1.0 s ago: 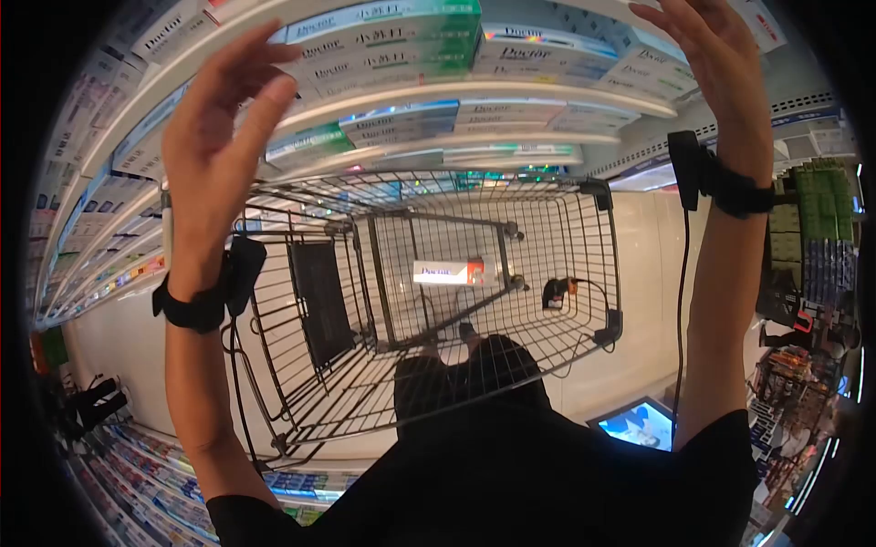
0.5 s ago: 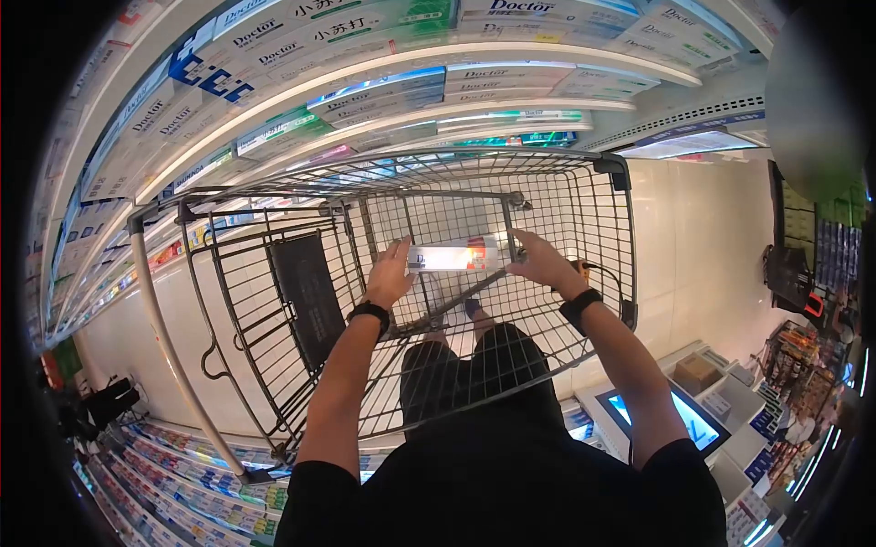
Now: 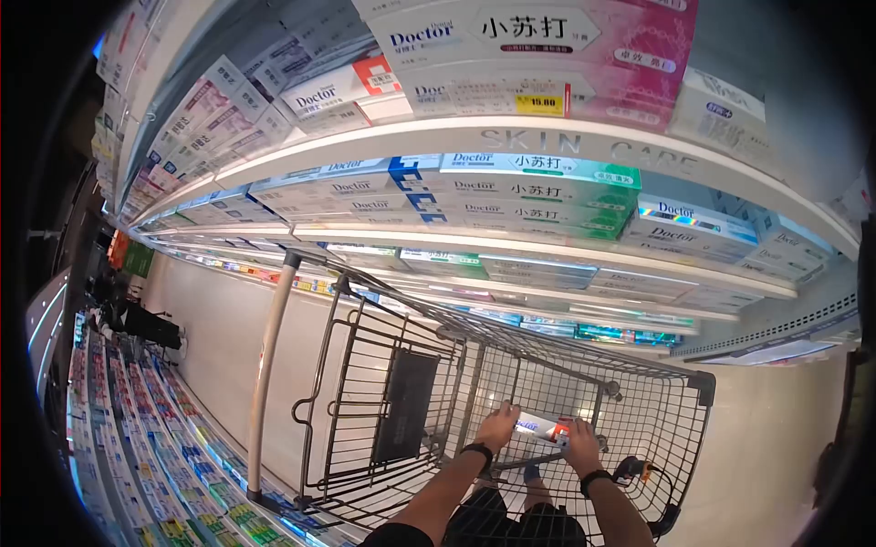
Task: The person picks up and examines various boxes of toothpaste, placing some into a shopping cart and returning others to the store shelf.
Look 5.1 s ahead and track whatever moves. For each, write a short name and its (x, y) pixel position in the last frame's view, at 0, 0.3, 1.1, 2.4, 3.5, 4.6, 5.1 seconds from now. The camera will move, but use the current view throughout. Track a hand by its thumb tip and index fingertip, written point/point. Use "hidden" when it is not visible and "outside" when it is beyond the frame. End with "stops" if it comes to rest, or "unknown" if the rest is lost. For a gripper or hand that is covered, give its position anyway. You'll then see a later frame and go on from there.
white and red Doctor toothpaste box: (542, 428) (545, 449) outside outside (126, 494) (194, 88) (244, 80)
left hand: (508, 427)/(514, 411) (512, 449)/(520, 423) outside/(318, 525) (199, 543)/(183, 457) (186, 470)/(183, 444) (255, 106)/(253, 74) (287, 101)/(291, 73)
right hand: (563, 445)/(566, 425) (572, 469)/(579, 442) outside outside (195, 546)/(136, 504) (355, 543)/outside outside

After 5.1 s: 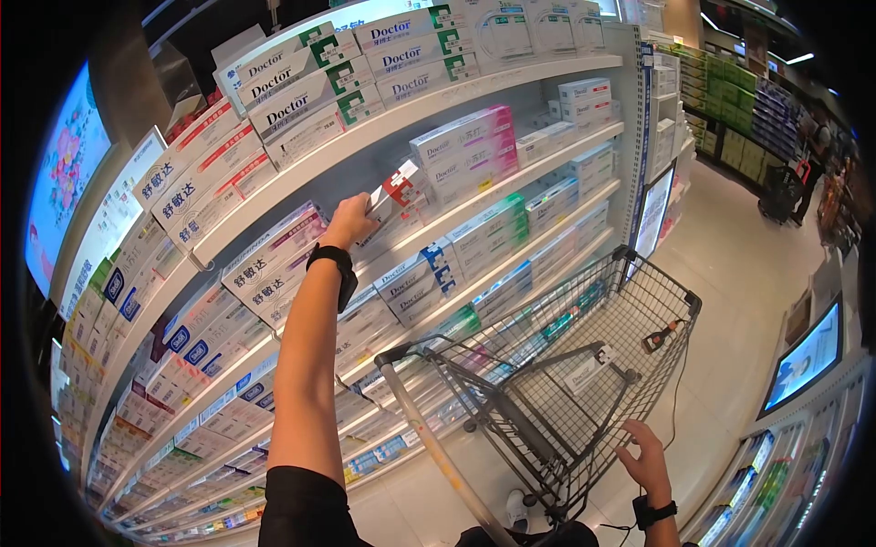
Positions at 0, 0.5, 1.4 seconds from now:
white and red Doctor toothpaste box: (389, 193) (394, 203) (388, 212)

